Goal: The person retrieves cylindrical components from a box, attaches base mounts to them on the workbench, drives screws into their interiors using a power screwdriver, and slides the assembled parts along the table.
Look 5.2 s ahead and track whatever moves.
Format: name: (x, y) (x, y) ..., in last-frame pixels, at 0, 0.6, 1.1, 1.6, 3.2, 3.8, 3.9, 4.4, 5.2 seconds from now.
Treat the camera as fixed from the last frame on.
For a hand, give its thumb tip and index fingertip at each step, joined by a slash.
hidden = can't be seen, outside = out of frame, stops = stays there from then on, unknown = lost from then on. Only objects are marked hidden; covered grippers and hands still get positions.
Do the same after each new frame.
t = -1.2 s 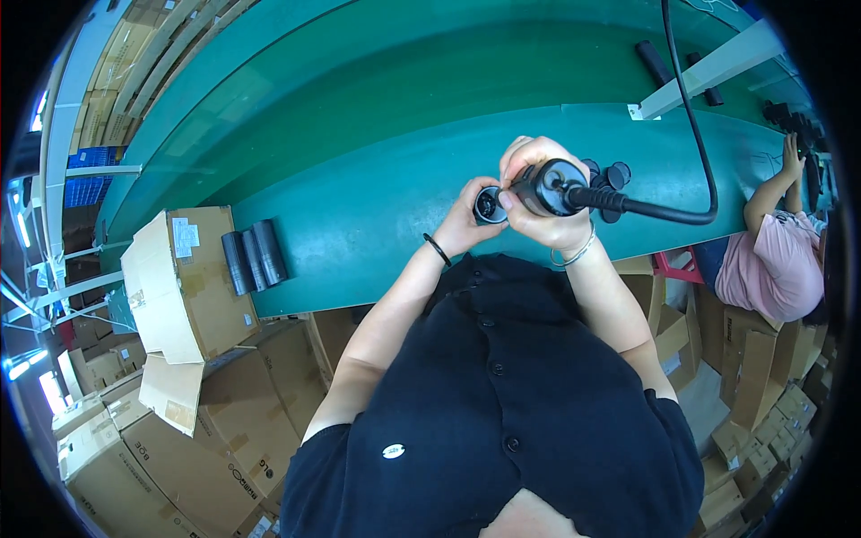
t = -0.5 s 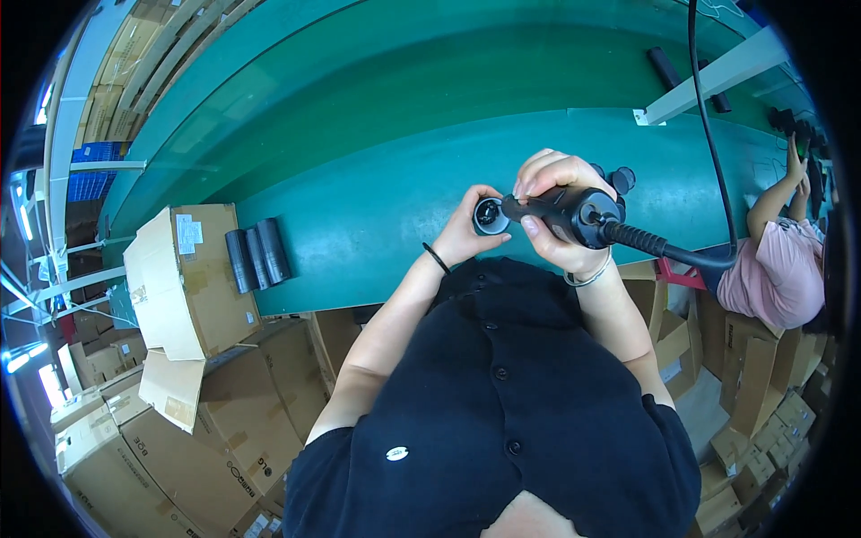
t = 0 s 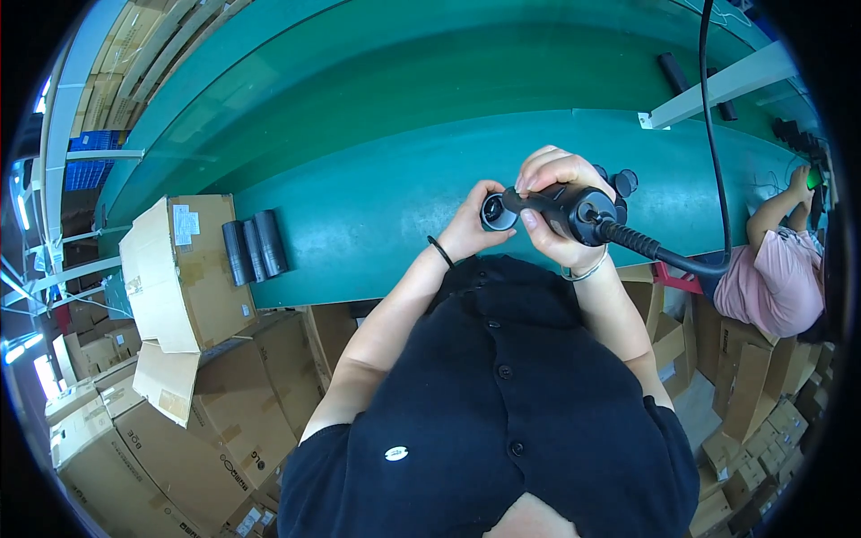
black corded power screwdriver: (568, 211) (567, 209) (553, 214) (548, 207) hidden hidden hidden hidden hidden
black cylindrical housing: (498, 211) (499, 210) (498, 214) (492, 203) (410, 175) (353, 201) (349, 203) (371, 185) (348, 193)
black cylindrical housing: (270, 242) (270, 242) (270, 242) (270, 242) (270, 242) (270, 242) (270, 242) (270, 242) (276, 209)
left hand: (514, 232)/(502, 189) (515, 231)/(503, 189) (515, 232)/(506, 191) (512, 221)/(502, 183) (351, 171)/(359, 152) (352, 162)/(332, 159) (354, 163)/(329, 159) (375, 155)/(355, 158) (329, 216)/(310, 201)
right hand: (526, 211)/(535, 187) (524, 209)/(533, 185) (511, 215)/(520, 192) (512, 211)/(516, 188) unknown

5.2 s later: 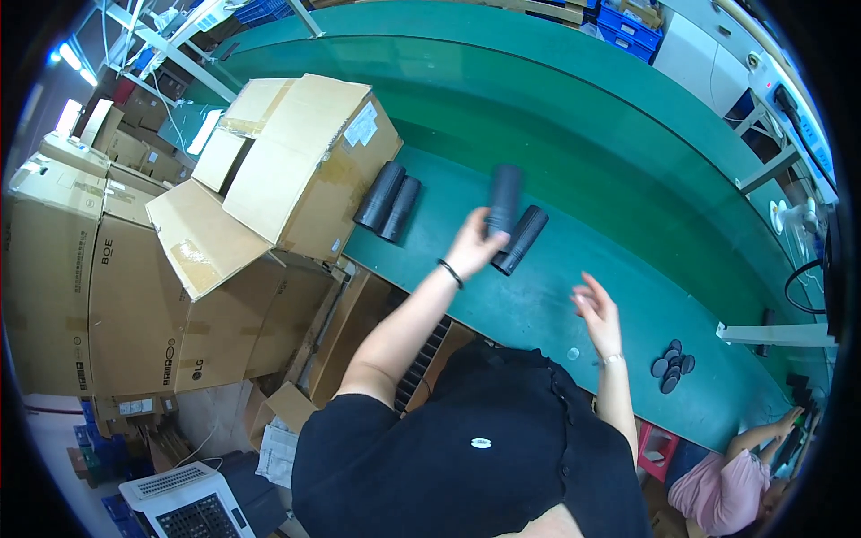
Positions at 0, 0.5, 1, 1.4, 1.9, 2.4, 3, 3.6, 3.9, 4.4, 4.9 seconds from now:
black cylindrical housing: (503, 204) (650, 285) (693, 316) (746, 300) (767, 294) (764, 322) stops
black cylindrical housing: (400, 208) (400, 208) (457, 223) (451, 191) (587, 267) (599, 264) (586, 282) (662, 272) (718, 270) (713, 280) (730, 271)
left hand: (503, 240)/(487, 212) (420, 218)/(390, 191) (437, 224)/(414, 216) (435, 190)/(408, 195) (532, 247)/(521, 261) (557, 250)/(541, 256) (564, 280)/(555, 252) (652, 260)/(647, 259) (716, 280)/(710, 252) (717, 273)/(707, 246) (608, 367)/(621, 358)
right hand: (580, 298)/(584, 278) (609, 285)/(610, 277) (652, 313)/(666, 311) (702, 289)/(724, 285) (725, 283)/(741, 276) (712, 269)/(721, 262) (625, 439)/(624, 436) (582, 451)/(583, 447) (555, 478)/(556, 476) (516, 482)/(511, 483) (562, 456)/(559, 454)

